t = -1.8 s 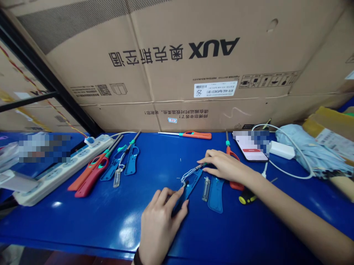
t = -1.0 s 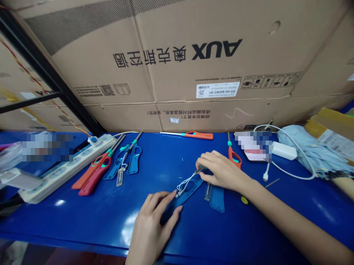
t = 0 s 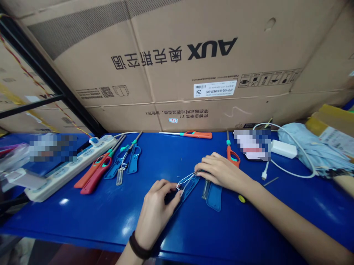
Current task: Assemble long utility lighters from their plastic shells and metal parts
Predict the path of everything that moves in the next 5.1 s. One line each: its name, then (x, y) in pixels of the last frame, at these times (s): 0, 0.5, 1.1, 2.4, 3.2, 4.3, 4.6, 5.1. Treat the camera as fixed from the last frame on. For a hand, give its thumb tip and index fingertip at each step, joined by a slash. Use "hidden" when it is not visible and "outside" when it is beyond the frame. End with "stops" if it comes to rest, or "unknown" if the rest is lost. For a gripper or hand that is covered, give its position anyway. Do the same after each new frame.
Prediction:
blue lighter shell half: (184, 193) (185, 191) (184, 193) (184, 195) (182, 201) (183, 199) (184, 196) (185, 195)
metal nozzle tube with green collar and wires: (194, 174) (195, 173) (199, 168) (209, 162) (201, 161) stops
green plastic trigger: hidden hidden hidden (198, 180) (196, 180) (200, 168) (208, 171) (213, 165)
left hand: (181, 190)/(181, 189) (183, 189)/(182, 191) (181, 181)/(184, 176) (181, 190)/(184, 186) (183, 206)/(181, 192) (183, 205)/(184, 189) stops
right hand: (197, 173)/(197, 174) (199, 172)/(199, 173) (201, 166)/(202, 167) (185, 183)/(185, 183) (183, 188)/(184, 189) (188, 169)/(187, 169) (195, 175)/(198, 172) (209, 158)/(202, 162)

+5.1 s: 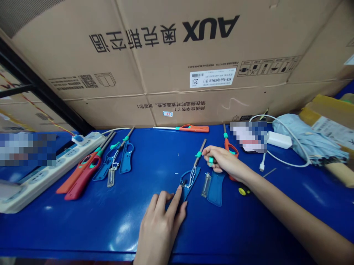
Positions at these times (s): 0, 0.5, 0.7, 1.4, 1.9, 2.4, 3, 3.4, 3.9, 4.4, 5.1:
metal nozzle tube with green collar and wires: (199, 154) (201, 152) (200, 158) (211, 155) (212, 154) (210, 154) (209, 155) (210, 155) (206, 156) (205, 157) (208, 153)
green plastic trigger: (211, 160) hidden hidden hidden hidden (203, 165) (200, 169) (198, 172) hidden hidden (195, 168)
left hand: (183, 203)/(183, 186) (182, 202)/(183, 186) (182, 202)/(182, 186) (182, 202)/(183, 186) (182, 202)/(182, 187) (182, 202)/(182, 188) (182, 202)/(183, 187) (182, 203)/(183, 187) (182, 202)/(183, 190) (182, 202)/(187, 182) (182, 201)/(191, 187)
right hand: (207, 153)/(201, 157) (203, 167)/(195, 168) (202, 166)/(197, 167) (197, 180)/(195, 179) (194, 179)/(194, 181) (195, 181)/(195, 181) (195, 194)/(193, 185) (194, 184)/(194, 187) (194, 178)/(193, 180) (201, 179)/(197, 180) (195, 184)/(194, 182)

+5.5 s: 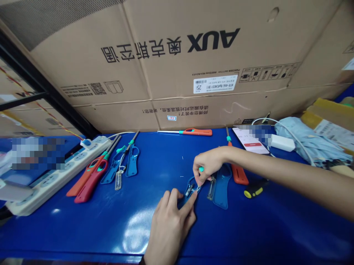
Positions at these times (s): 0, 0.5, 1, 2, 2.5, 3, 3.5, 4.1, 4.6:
blue lighter shell half: (188, 194) (189, 194) (189, 194) (190, 198) (189, 195) (190, 193) (190, 195) (186, 203) (184, 200)
metal nozzle tube with green collar and wires: (209, 161) (209, 162) (209, 163) (214, 160) (216, 157) (217, 158) (218, 157) (214, 162) (215, 164)
green plastic trigger: (201, 169) (203, 170) (201, 166) (209, 165) (211, 169) (211, 171) (212, 173) (202, 179) hidden
left hand: (188, 205)/(198, 191) (189, 206)/(198, 192) (188, 205)/(198, 191) (189, 205)/(190, 198) (189, 204)/(197, 188) (190, 205)/(198, 190) (189, 210)/(198, 195) (191, 200)/(193, 193) (189, 203)/(194, 194)
right hand: (201, 187)/(200, 187) (200, 186)/(202, 187) (202, 183)/(201, 184) (202, 182)/(200, 179) (204, 183)/(202, 182) (202, 185)/(203, 185) (204, 187)/(203, 185) (198, 190)/(196, 191) (199, 189)/(196, 194)

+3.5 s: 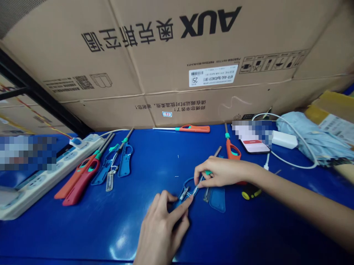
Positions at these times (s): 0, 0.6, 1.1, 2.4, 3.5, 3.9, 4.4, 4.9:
blue lighter shell half: (184, 197) (180, 205) (178, 203) (180, 208) (175, 215) (177, 218) (175, 222) (175, 224)
metal nozzle tube with green collar and wires: (214, 157) (209, 162) (211, 164) (193, 172) stops
green plastic trigger: (208, 173) (197, 180) hidden (186, 184) (184, 194) (184, 199) (181, 202) (181, 198)
left hand: (183, 213)/(193, 197) (185, 202)/(188, 195) (183, 206)/(188, 196) (185, 221)/(189, 207) (181, 213)/(178, 202) (177, 213)/(178, 205) (181, 223)/(180, 209) (179, 230)/(179, 215)
right hand: (199, 189)/(198, 186) (193, 191)/(191, 193) (194, 191)/(191, 195) (186, 188)/(180, 182) (182, 195)/(187, 186) (182, 197)/(187, 194) (180, 200)/(181, 198) (179, 203)/(180, 197)

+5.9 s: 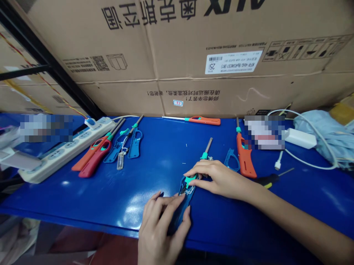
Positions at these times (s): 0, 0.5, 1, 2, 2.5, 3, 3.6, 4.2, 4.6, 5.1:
blue lighter shell half: (182, 205) (180, 206) (182, 208) (184, 200) (185, 198) (185, 199) (185, 201) (183, 204) (183, 203) (184, 198)
green plastic trigger: (190, 180) (188, 185) (187, 189) (193, 186) stops
left hand: (184, 210)/(186, 197) (183, 209)/(185, 197) (183, 209)/(186, 198) (185, 206)/(190, 185) (187, 206)/(190, 185) (185, 206)/(189, 184) (186, 205)/(190, 185) (185, 205)/(183, 185) (184, 206)/(183, 186) (185, 207)/(192, 187)
right hand: (190, 184)/(183, 178) (189, 188)/(183, 182) (191, 184)/(180, 185) (199, 183)/(198, 182) (202, 183)/(202, 182) (207, 181)/(205, 184) (197, 181)/(198, 183) (194, 186)/(195, 187) (196, 187)/(193, 191) (200, 172)/(194, 175)

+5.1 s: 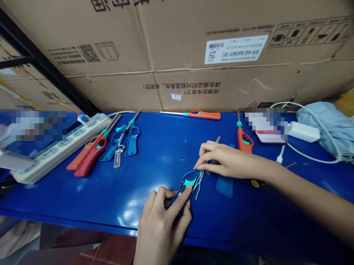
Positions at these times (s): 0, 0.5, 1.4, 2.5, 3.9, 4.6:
blue lighter shell half: (183, 196) (182, 197) (182, 201) (182, 204) (180, 202) (176, 186)
green plastic trigger: (190, 183) (189, 183) (187, 185) (189, 184) (186, 184) (184, 171)
left hand: (185, 205)/(192, 185) (184, 204)/(190, 186) (185, 203)/(184, 183) (184, 204)/(185, 183) (183, 202)/(183, 190) (166, 181)/(162, 170)
right hand: (199, 169)/(194, 172) (199, 177)/(198, 181) (193, 181)/(197, 185) (196, 187)/(197, 188) (196, 199)/(193, 198) (223, 157)/(222, 155)

